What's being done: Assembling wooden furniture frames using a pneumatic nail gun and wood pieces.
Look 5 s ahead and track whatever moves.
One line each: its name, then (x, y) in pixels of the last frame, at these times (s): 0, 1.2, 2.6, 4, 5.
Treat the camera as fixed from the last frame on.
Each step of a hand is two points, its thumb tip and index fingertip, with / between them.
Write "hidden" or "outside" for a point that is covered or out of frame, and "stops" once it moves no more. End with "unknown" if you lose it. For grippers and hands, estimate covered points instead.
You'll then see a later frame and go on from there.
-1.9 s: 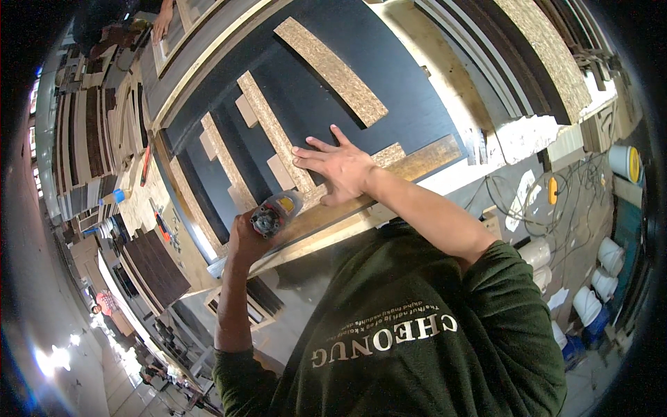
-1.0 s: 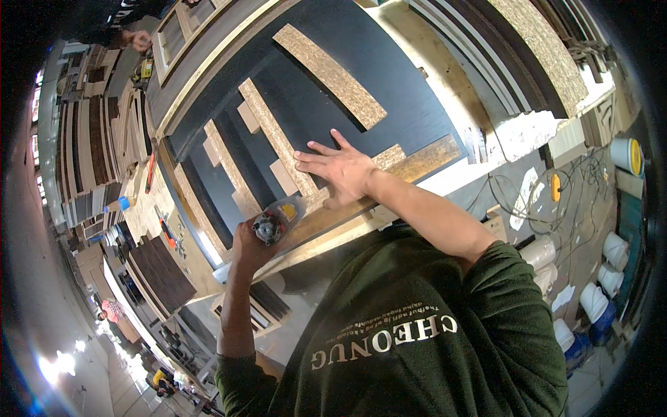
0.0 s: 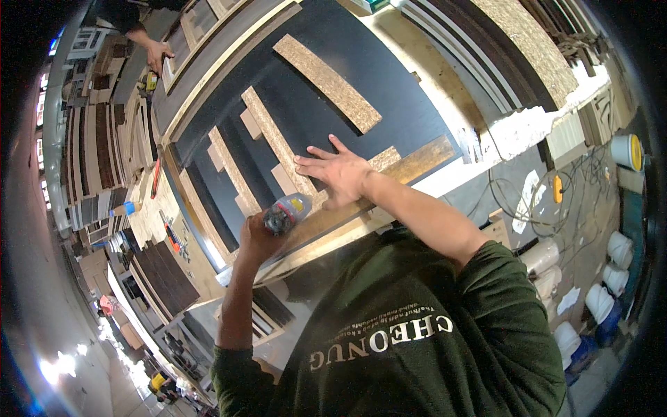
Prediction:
gray pneumatic nail gun: (285, 214) (205, 254) (224, 267) (272, 255) (215, 287)
left hand: (290, 228)/(280, 217) (216, 299)/(200, 285) (245, 329)/(237, 325) (188, 226)/(186, 226) (207, 311)/(201, 308)
right hand: (328, 205)/(300, 167) (232, 300)/(225, 285) (234, 236)/(223, 248) (266, 250)/(269, 242) (225, 274)/(224, 275)

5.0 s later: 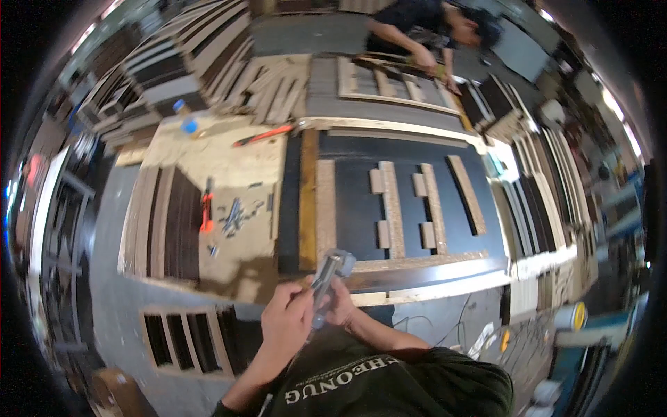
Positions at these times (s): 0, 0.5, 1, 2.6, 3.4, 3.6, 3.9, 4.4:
gray pneumatic nail gun: (327, 279) (348, 279) (350, 282) (296, 305) (408, 270) (422, 262) (429, 250) (417, 260)
left hand: (310, 300)/(310, 291) (322, 307)/(325, 291) (255, 363)/(272, 340) (296, 316)/(284, 310) (388, 290)/(380, 265) (401, 283)/(391, 261) (409, 271)/(399, 254) (401, 285)/(388, 267)
right hand: (336, 274)/(310, 277) (348, 273)/(318, 274) (365, 269)/(338, 267) (326, 351)/(304, 330) (438, 267)/(432, 242) (439, 268)/(431, 242) stops

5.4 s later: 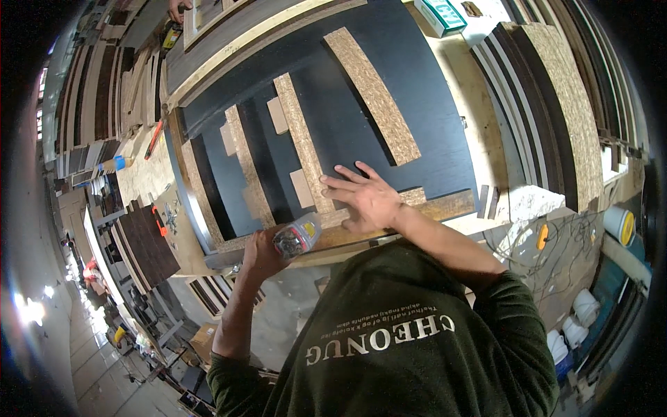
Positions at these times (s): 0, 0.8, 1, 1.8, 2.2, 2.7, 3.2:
gray pneumatic nail gun: (296, 237) (296, 234) (299, 234) (305, 231) (267, 190) (275, 203) (275, 203)
plain particleboard slat: (377, 94) (377, 94) (377, 94) (377, 94) (377, 94) (374, 100) (386, 117)
left hand: (302, 260)/(285, 225) (293, 252)/(288, 226) (295, 254)/(292, 227) (302, 251)/(294, 222) (279, 211)/(256, 189) (402, 129)/(372, 90) (402, 145)/(380, 103)

